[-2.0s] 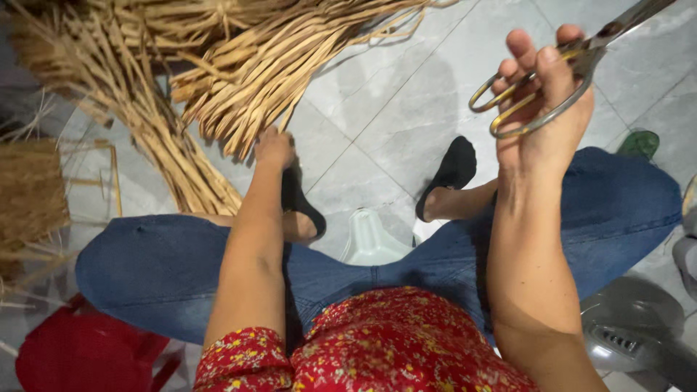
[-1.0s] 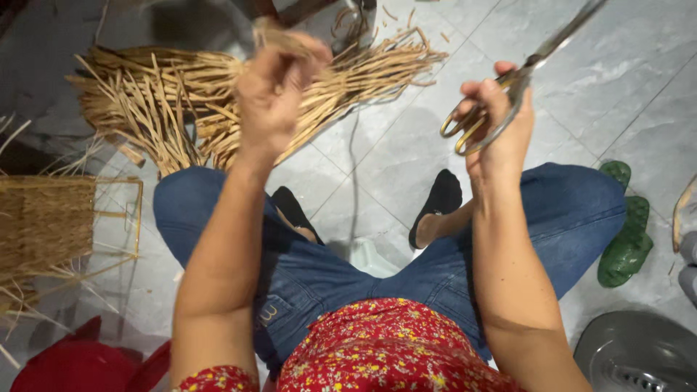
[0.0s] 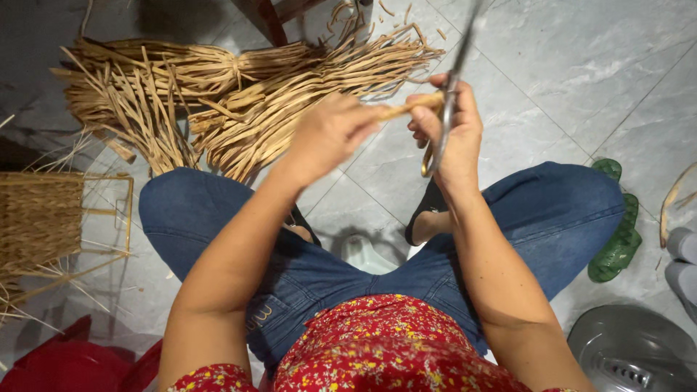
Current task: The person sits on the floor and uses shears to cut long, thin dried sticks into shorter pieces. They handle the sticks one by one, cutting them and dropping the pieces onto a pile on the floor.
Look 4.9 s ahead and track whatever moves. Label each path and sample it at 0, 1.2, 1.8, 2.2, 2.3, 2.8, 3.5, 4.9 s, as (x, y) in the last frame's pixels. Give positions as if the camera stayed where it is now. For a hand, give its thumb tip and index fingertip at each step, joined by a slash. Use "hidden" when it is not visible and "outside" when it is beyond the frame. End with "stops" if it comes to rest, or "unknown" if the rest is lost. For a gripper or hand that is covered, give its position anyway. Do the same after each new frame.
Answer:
large metal shears: (449, 96) (418, 114) (421, 128) (420, 129) (435, 119) (462, 87) (451, 83) (473, 74)
long dried stalk: (390, 111) (273, 92) (292, 107) (331, 105) (331, 103) (263, 72) (109, 122) hidden
left hand: (379, 128)/(384, 110) (277, 68)/(277, 44) (311, 82)/(321, 82) (351, 110)/(351, 92) (345, 115)/(345, 92) (262, 98)/(269, 88) (124, 131)/(96, 121) (359, 131)/(360, 130)
right hand: (417, 110)/(436, 82) (399, 139)/(406, 118) (397, 138)/(412, 108) (395, 134)/(406, 114) (406, 123)/(417, 106) (438, 94)/(444, 93) (424, 82)/(432, 79) (447, 81)/(456, 71)

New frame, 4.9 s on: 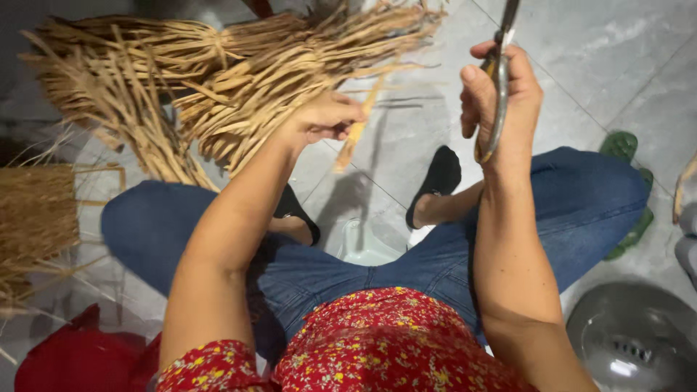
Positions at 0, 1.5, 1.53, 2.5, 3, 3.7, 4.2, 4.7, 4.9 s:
large metal shears: (499, 60) (524, 69) (524, 69) (470, 86) (492, 80) (509, 68) (481, 63) (464, 71) (464, 68)
long dried stalk: (365, 109) (218, 34) (215, 34) (279, 70) (274, 109) (223, 137) hidden hidden hidden
left hand: (364, 117)/(365, 114) (221, 22)/(234, 17) (215, 21)/(226, 14) (263, 94)/(284, 69) (252, 130)/(270, 111) (238, 126)/(244, 106) (171, 145)/(162, 133) (264, 117)/(271, 106) (276, 116)/(276, 105)
right hand: (467, 68)/(478, 55) (465, 90)/(504, 58) (465, 91)/(504, 59) (438, 100)/(459, 67) (454, 94)/(481, 61) (474, 78)/(491, 64) (445, 68)/(464, 58) (431, 83)/(448, 67) (432, 83)/(450, 65)

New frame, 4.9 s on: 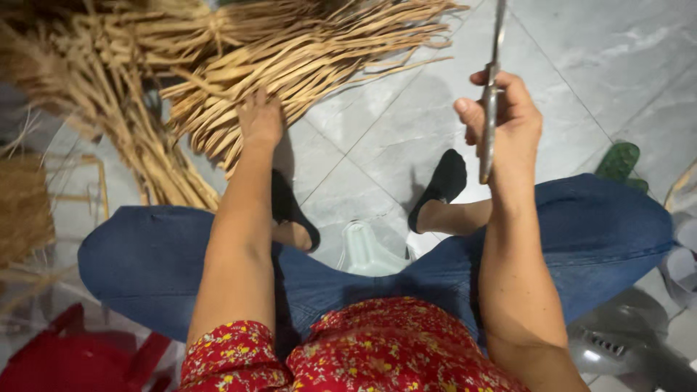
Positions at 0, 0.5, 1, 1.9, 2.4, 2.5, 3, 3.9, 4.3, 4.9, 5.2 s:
large metal shears: (491, 85) (498, 84) (518, 90) (418, 124) (426, 116) (428, 116) (485, 96) (489, 75) (508, 80) (510, 89) (493, 92)
long dried stalk: hidden (342, 111) (302, 43) (201, 18) (207, 30) (204, 31) (267, 75) (297, 91) (216, 104) hidden hidden
left hand: (275, 113)/(275, 100) (345, 112)/(345, 100) (292, 33)/(291, 15) (242, 26)/(223, 3) (258, 34)/(239, 12) (257, 34)/(240, 14) (269, 83)/(271, 69) (240, 127)/(256, 112) (212, 125)/(209, 108) (203, 143)/(195, 135) (284, 117)/(285, 109)
right hand: (456, 99)/(476, 80) (461, 95)/(480, 75) (480, 106)/(494, 83) (399, 141)/(397, 121) (411, 132)/(404, 120) (412, 129)/(405, 123) (452, 107)/(467, 87) (451, 95)/(478, 79) (468, 91)/(493, 74) (469, 92)/(491, 78) (454, 99)/(477, 80)

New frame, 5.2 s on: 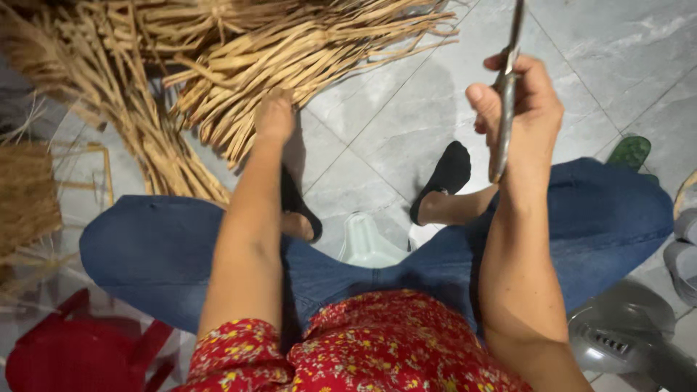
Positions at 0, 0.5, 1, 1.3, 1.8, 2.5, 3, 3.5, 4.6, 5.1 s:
large metal shears: (507, 78) (502, 72) (549, 66) (548, 73) (533, 88) (443, 120) (418, 119) (492, 94) (563, 72) (586, 69)
long dried stalk: hidden (299, 95) (329, 62) (303, 68) (321, 113) (116, 18) (164, 31) hidden hidden hidden
left hand: (287, 104)/(287, 96) (293, 97)/(289, 92) (318, 78)/(311, 71) (275, 113)/(278, 110) (277, 143)/(283, 133) (98, 6)/outside (117, 9)/outside (93, 44)/(82, 46) (306, 119)/(305, 116) (351, 91)/(358, 78)
right hand: (466, 85)/(491, 65) (461, 87)/(483, 67) (508, 76)/(521, 58) (509, 93)/(520, 71) (491, 114)/(507, 84) (416, 132)/(425, 106) (392, 136)/(401, 108) (475, 99)/(475, 74) (546, 77)/(539, 59) (574, 75)/(560, 58)

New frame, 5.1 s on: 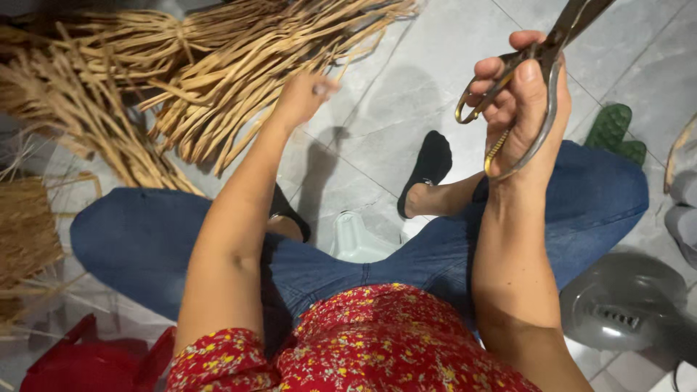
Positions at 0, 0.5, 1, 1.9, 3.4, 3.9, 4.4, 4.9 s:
large metal shears: (542, 57) (510, 72) (400, 133) (398, 117) (423, 82) (455, 67) (450, 73) (422, 81)
long dried stalk: (335, 78) (234, 20) (164, 13) (178, 17) (263, 129) (263, 134) (249, 116) (267, 135)
left hand: (328, 96)/(333, 83) (188, 1)/(179, 4) (91, 18)/(70, 12) (143, 20)/outside (227, 172)/(250, 163) (223, 176)/(246, 164) (204, 165)/(223, 151) (226, 180)/(247, 171)
right hand: (529, 65)/(518, 47) (496, 75)/(492, 49) (374, 148)/(386, 118) (364, 141)/(383, 113) (404, 97)/(401, 75) (433, 78)/(426, 62) (433, 77)/(425, 66) (409, 95)/(399, 81)

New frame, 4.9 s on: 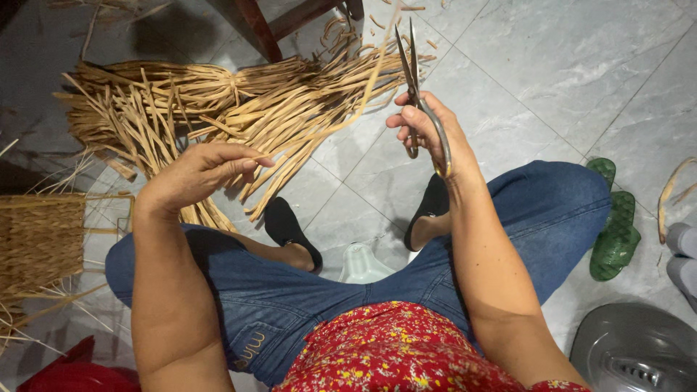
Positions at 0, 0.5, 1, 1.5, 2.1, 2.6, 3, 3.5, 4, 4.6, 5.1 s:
large metal shears: (416, 100) (433, 93) (408, 116) (401, 108) (436, 97) (419, 99) (430, 100) (443, 95) (482, 90) (401, 134) (404, 120)
long dried stalk: (289, 145) (280, 145) (263, 136) (276, 147) hidden hidden hidden hidden hidden hidden hidden
long dried stalk: hidden hidden hidden hidden hidden hidden hidden (311, 149) (311, 49) (191, 41) (227, 51)
left hand: (253, 165)/(270, 162) (244, 161)/(261, 160) (230, 154)/(246, 149) (241, 164)/(258, 162) (46, 115)/(60, 115) (164, 158)/(147, 147) (292, 163)/(289, 155) (302, 151)/(300, 149) (301, 41)/(303, 45) (182, 38)/(188, 40) (224, 47)/(228, 52)
right hand: (405, 108)/(399, 103) (417, 99)/(413, 96) (394, 121)/(392, 116) (396, 118)/(387, 114) (429, 96)/(422, 96) (409, 100)/(405, 100) (416, 100)/(413, 100) (427, 96)/(424, 95) (473, 91)/(464, 80) (380, 146)/(389, 129) (381, 132)/(391, 121)

